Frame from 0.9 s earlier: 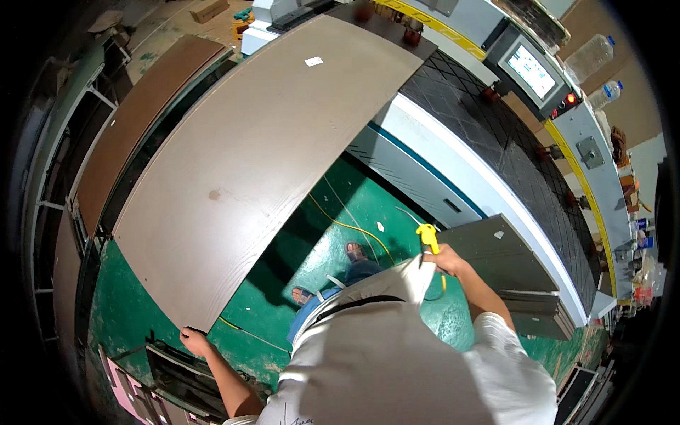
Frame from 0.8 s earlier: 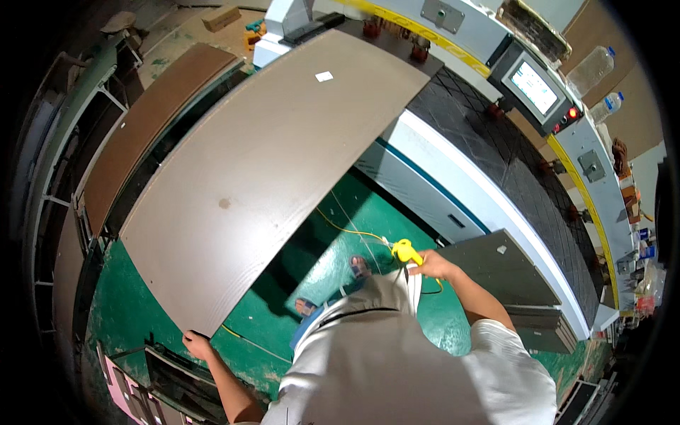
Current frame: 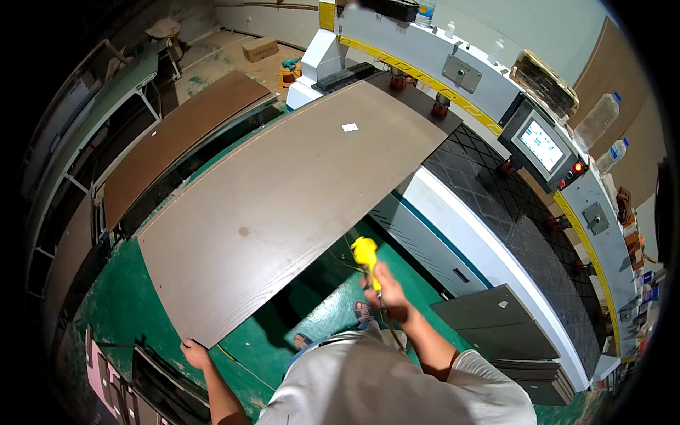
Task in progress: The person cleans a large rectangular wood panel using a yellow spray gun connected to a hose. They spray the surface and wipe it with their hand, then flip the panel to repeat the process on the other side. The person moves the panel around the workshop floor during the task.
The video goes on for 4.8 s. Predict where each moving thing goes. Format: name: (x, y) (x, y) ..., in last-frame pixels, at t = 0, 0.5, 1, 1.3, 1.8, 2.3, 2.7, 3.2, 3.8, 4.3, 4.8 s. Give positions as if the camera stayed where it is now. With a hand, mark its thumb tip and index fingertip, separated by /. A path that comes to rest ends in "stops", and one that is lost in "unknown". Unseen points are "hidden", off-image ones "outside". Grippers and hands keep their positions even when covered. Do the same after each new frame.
large gray-brown wood panel: (287, 202) (289, 201) (268, 208) (265, 215) (229, 225) (250, 201) (284, 199) (286, 208) (270, 181) (271, 216) (285, 289)
yellow spray gun with hose: (367, 256) (458, 231) (363, 284) (251, 308) (147, 235) (304, 195) (449, 222) (430, 183) (430, 261) (400, 384) outside
left hand: (185, 338)/(182, 341) (187, 339)/(184, 342) (197, 342)/(196, 346) (207, 343)/(212, 339) (235, 343)/(240, 341) (142, 299)/(147, 296) (179, 249)/(186, 247) (165, 227)/(174, 230) (171, 176)/(179, 180) (190, 175)/(197, 183) (221, 240)/(222, 241)
right hand: (383, 262)/(371, 267) (459, 239)/(446, 241) (389, 280)/(377, 279) (261, 307)/(259, 308) (149, 243)/(160, 245) (312, 203)/(315, 216) (450, 224)/(442, 234) (430, 186)/(424, 192) (414, 268)/(417, 270) (388, 379)/(386, 382) outside

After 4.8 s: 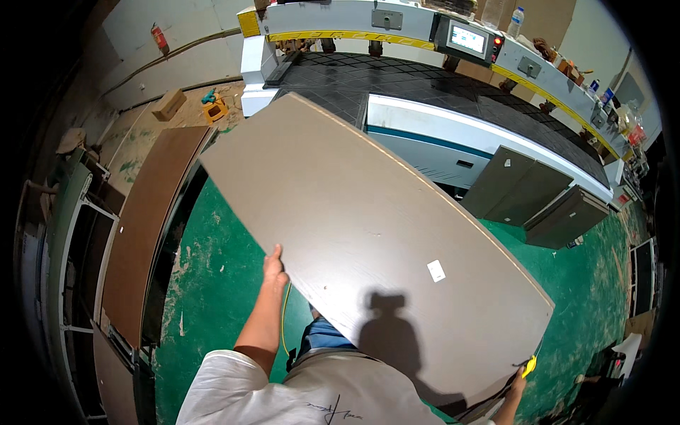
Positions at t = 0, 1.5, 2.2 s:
large gray-brown wood panel: (363, 244) (279, 210) (297, 179)
yellow spray gun with hose: (529, 367) (303, 362) (386, 206)
left hand: (281, 242)/(275, 250) (189, 301)/(197, 294) (224, 326)/(224, 339)
right hand: (522, 366)/(517, 369) (304, 375)/(306, 370) (377, 212)/(381, 216)

